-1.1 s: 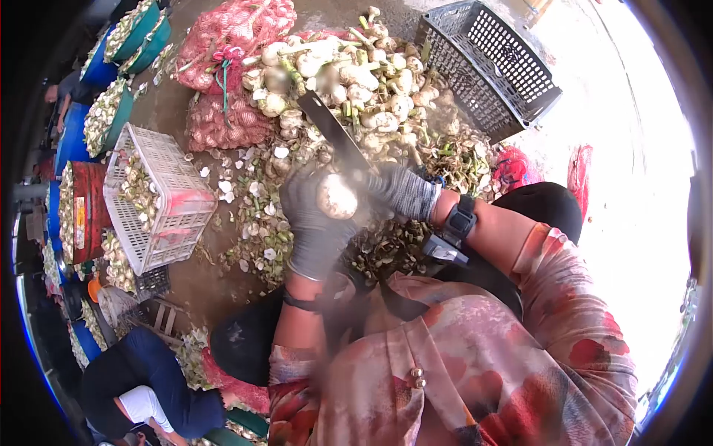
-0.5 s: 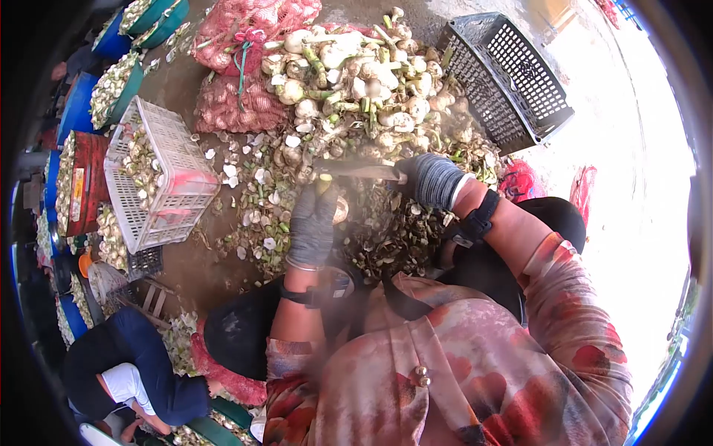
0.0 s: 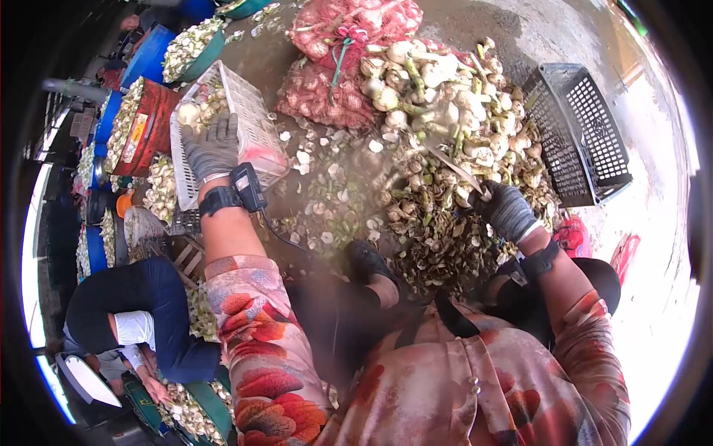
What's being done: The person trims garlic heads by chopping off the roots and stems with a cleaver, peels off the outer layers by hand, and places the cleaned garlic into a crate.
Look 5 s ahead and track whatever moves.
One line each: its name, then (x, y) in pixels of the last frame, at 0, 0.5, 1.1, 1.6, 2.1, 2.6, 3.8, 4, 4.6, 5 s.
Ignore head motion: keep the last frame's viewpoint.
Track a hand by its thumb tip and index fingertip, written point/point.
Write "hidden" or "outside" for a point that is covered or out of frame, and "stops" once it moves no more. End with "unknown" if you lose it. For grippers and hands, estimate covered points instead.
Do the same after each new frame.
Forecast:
steel cleaver: (455, 169) (454, 184) (440, 189) (433, 190) (485, 136) (423, 209) (540, 120) (530, 119) (430, 202) (410, 237)
small garlic head: hidden hidden (398, 216) (425, 214) (450, 212) (426, 186) hidden hidden hidden hidden
large garlic head: hidden hidden hidden hidden hidden hidden hidden hidden (437, 183) (429, 209)
left hand: (200, 125)/(223, 114) (392, 194)/(378, 192) (403, 212)/(399, 204) (427, 193)/(435, 188) (463, 215)/(461, 190) (442, 211)/(431, 180) (379, 132)/(377, 121) (443, 121)/(436, 101) (446, 211)/(445, 191) (444, 230)/(436, 198)
right hand: (471, 200)/(479, 196) (473, 206)/(481, 203) (466, 215)/(472, 209) (460, 219)/(463, 213) (469, 181)/(477, 202) (473, 226)/(470, 207) (521, 162)/(517, 172) (516, 163)/(514, 174) (481, 216)/(477, 206) (464, 245)/(454, 226)

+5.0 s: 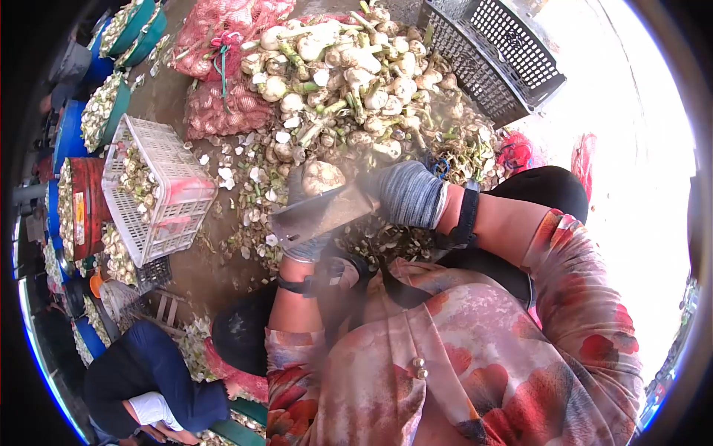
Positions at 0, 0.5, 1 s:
steel cleaver: (323, 214) (339, 101) (305, 188)
large garlic head: (322, 180) (312, 179) (318, 202)
left hand: (345, 195)/(327, 166) (346, 181)/(302, 154) (325, 183)/(316, 170)
right hand: (383, 201)/(366, 186) (351, 145)/(357, 158) (352, 188)/(354, 169)

